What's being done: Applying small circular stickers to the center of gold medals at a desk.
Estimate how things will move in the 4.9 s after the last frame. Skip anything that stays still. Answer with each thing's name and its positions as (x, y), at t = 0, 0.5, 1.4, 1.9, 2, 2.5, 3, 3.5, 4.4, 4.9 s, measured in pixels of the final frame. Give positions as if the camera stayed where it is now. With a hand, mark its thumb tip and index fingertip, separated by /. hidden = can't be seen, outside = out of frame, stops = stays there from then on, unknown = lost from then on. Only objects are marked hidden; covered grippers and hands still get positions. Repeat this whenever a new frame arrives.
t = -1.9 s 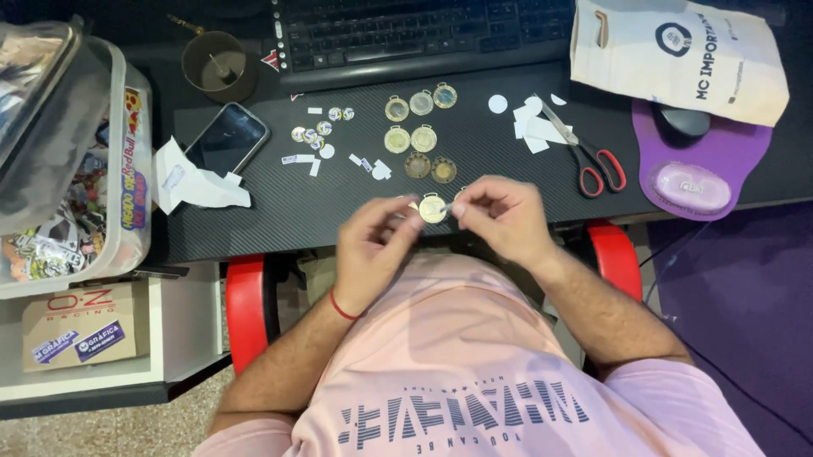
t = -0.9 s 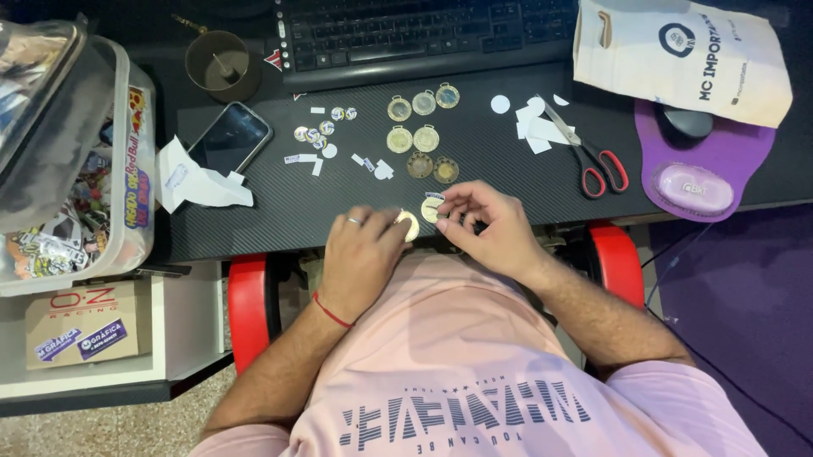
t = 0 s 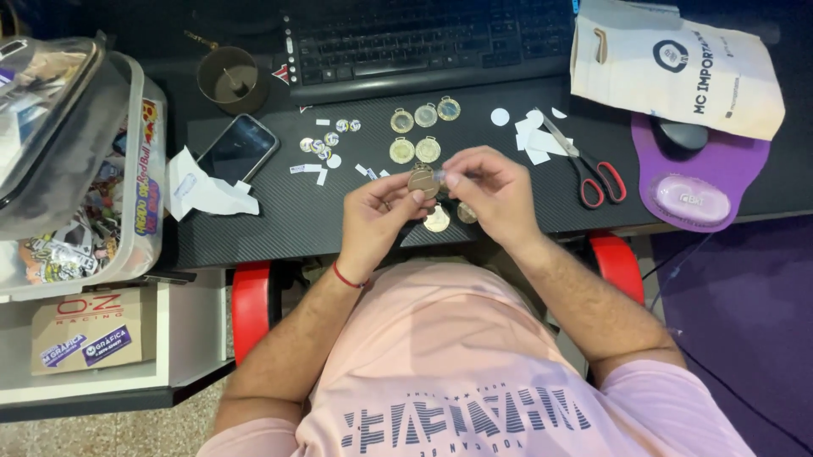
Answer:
gold medal: (423, 184) (425, 189) (426, 191) (424, 194) (423, 193) (421, 190) (426, 196) (424, 199) (423, 198) (489, 118)
small rectangular label sticker: (441, 175) (424, 192) (423, 193) (423, 191) (423, 191) (422, 189) (425, 195) hidden hidden hidden
left hand: (423, 192)/(421, 174) (420, 200)/(419, 178) (420, 203)/(419, 181) (420, 201)/(421, 186) (420, 199)/(420, 186) (415, 193)/(415, 179) (416, 197)/(421, 181) (420, 202)/(422, 193) (422, 207)/(413, 197) (440, 213)/(434, 201)
right hand: (442, 176)/(447, 174) (430, 195)/(431, 189) (434, 193)/(435, 190) (429, 196)/(433, 193) (429, 196)/(433, 190) (450, 179)/(446, 171) (432, 194)/(431, 189) (426, 203)/(424, 200) (434, 195)/(430, 187) (503, 115)/(499, 107)

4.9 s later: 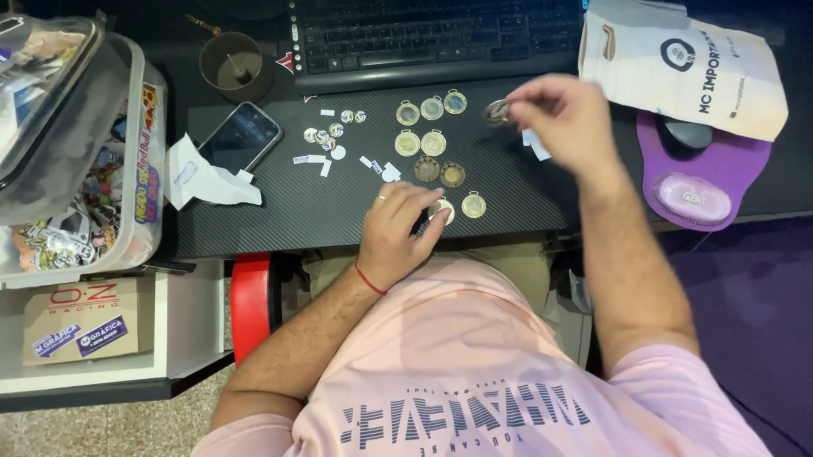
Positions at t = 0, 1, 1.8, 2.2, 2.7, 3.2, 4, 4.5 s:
small rectangular label sticker: (300, 160) (300, 160) (300, 160) (300, 160) (300, 160) (299, 160) (392, 253) (435, 213)
left hand: (447, 207)/(441, 194) (446, 206)/(444, 197) (444, 223)/(435, 214) (373, 184)/(373, 174) (383, 200)/(369, 180) (306, 184)/(294, 171) (388, 263)/(381, 261) (434, 218)/(438, 218)
right hand: (511, 109)/(508, 101) (501, 84)/(498, 79) (487, 109)/(493, 98) (467, 177)/(470, 170) (466, 191)/(467, 183) (485, 197)/(485, 184) (463, 224)/(462, 212) (440, 227)/(433, 205)

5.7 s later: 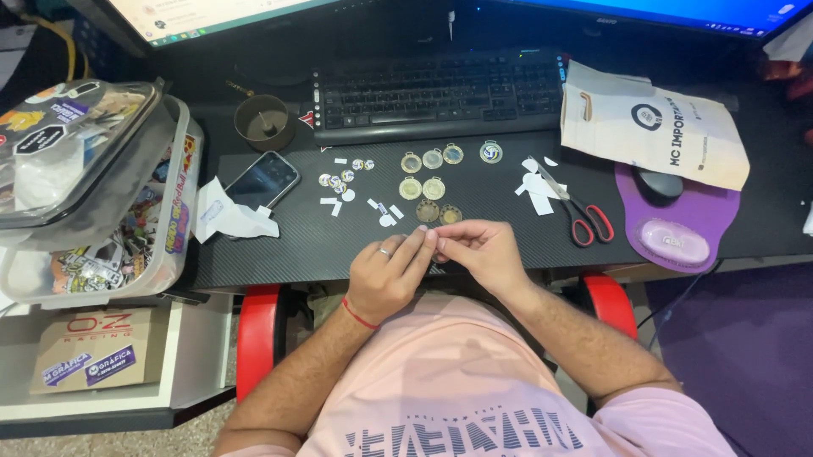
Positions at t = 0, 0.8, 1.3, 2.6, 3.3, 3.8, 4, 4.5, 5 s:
small rectangular label sticker: (426, 228) (427, 232) hidden (451, 230) stops
left hand: (426, 249)/(435, 237) (426, 245)/(428, 237) (434, 260)/(437, 263) (444, 272)/(443, 234) (438, 255)/(442, 248) (430, 245)/(430, 240) (440, 254)/(431, 231) (432, 268)/(435, 242) (433, 276)/(431, 247)
right hand: (436, 244)/(435, 229) (434, 246)/(432, 229) (440, 251)/(437, 249) (450, 241)/(443, 238) (447, 240)/(446, 240) (445, 246)/(446, 243) (456, 235)/(457, 232) (463, 237)/(460, 229) (461, 242)/(456, 234)

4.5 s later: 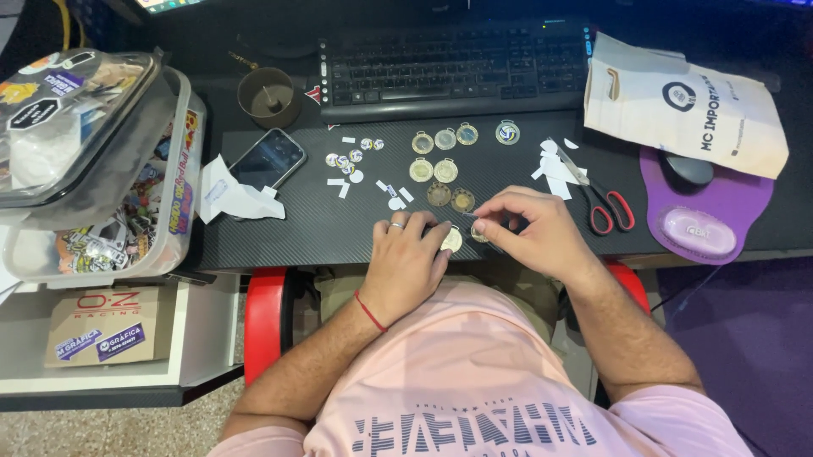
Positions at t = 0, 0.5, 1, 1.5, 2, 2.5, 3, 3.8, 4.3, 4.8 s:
gold medal: (450, 240) (445, 244) (445, 213) (446, 213) (448, 214) (447, 215) (445, 216) (441, 214) stops
small rectangular label sticker: (467, 215) (466, 218) (457, 221) (446, 219) (444, 218) stops
left hand: (444, 254)/(448, 227) (444, 262)/(444, 232) (439, 222)/(441, 196) (441, 224)/(442, 204) (441, 226)/(443, 206) (440, 226)/(443, 208) (442, 223)/(444, 212) (435, 216)/(437, 205) (439, 222)/(436, 202) (446, 225)/(441, 211)
right hand: (479, 224)/(476, 215) (476, 229)/(471, 220) (468, 221)/(465, 219) (456, 218)/(455, 217) (455, 217)/(455, 218) (454, 217)/(453, 218) (452, 218)/(455, 222) (464, 211)/(456, 202) (452, 226)/(448, 200) (450, 226)/(444, 207)

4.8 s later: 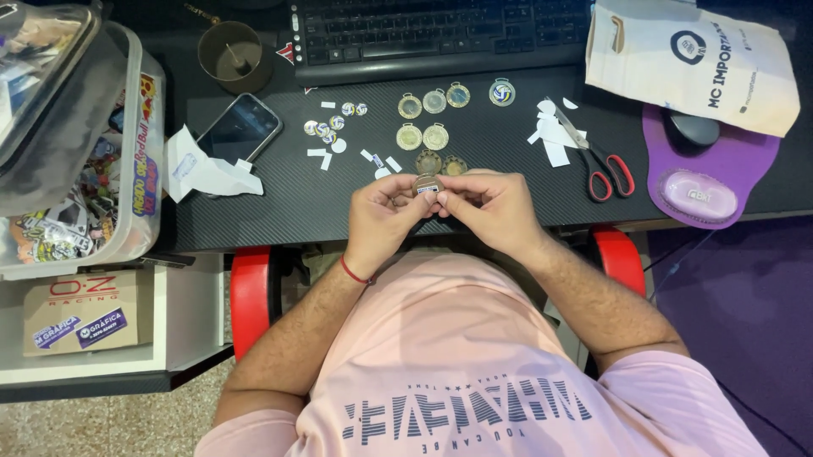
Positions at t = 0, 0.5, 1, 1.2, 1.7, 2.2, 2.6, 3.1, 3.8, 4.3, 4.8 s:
gold medal: (428, 187) (432, 189) (433, 191) (430, 202) (483, 149) (529, 81) (524, 90) stops
white printed bag: (692, 66) (692, 66) (692, 66) (692, 66) (692, 66) (692, 66) (703, 51) (697, 57) stops
left hand: (437, 195)/(432, 181) (432, 193)/(432, 182) (429, 196)/(431, 187) (428, 198)/(428, 182) (430, 201)/(423, 174) (441, 205)/(441, 191) (440, 207)/(444, 189) (438, 210)/(445, 205) (423, 448)/(446, 441) (397, 333)/(387, 348) (397, 112)/(396, 99)
right hand: (442, 197)/(435, 176) (442, 201)/(439, 177) (439, 200)/(436, 185) (447, 208)/(437, 194) (485, 148)/(491, 135) (532, 78)/(538, 69) (515, 150)/(514, 115) (534, 157)/(551, 100) (466, 158)/(466, 125) (480, 179)/(475, 153) (469, 148)/(466, 125)

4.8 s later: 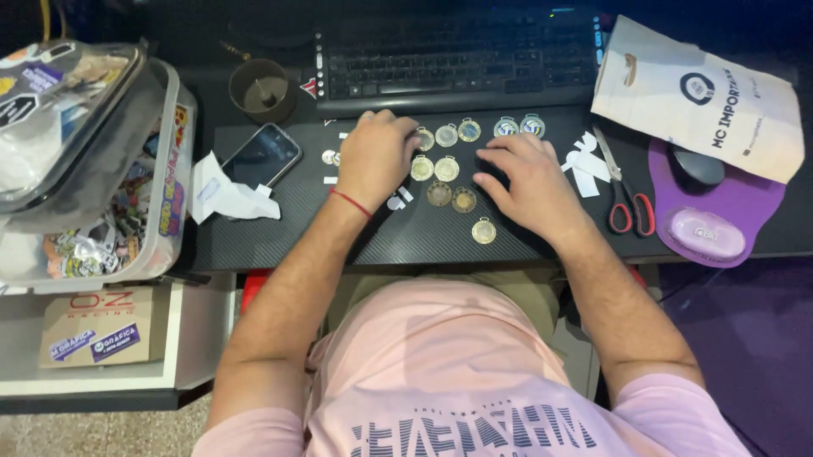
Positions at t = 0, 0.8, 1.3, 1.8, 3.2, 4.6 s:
gold medal: (423, 137) (427, 168) (424, 240) stops
gold medal: (469, 131) (478, 135) (455, 236) stops
left hand: (413, 142)/(413, 129) (417, 167)/(423, 160) (418, 235)/(422, 227) (424, 234)/(426, 224) (452, 142)/(446, 126) (450, 231)/(444, 213)
right hand: (480, 179)/(478, 157) (477, 146)/(483, 134) (456, 230)/(454, 221) (461, 225)/(460, 215) (489, 243)/(487, 211) (469, 208)/(465, 194)

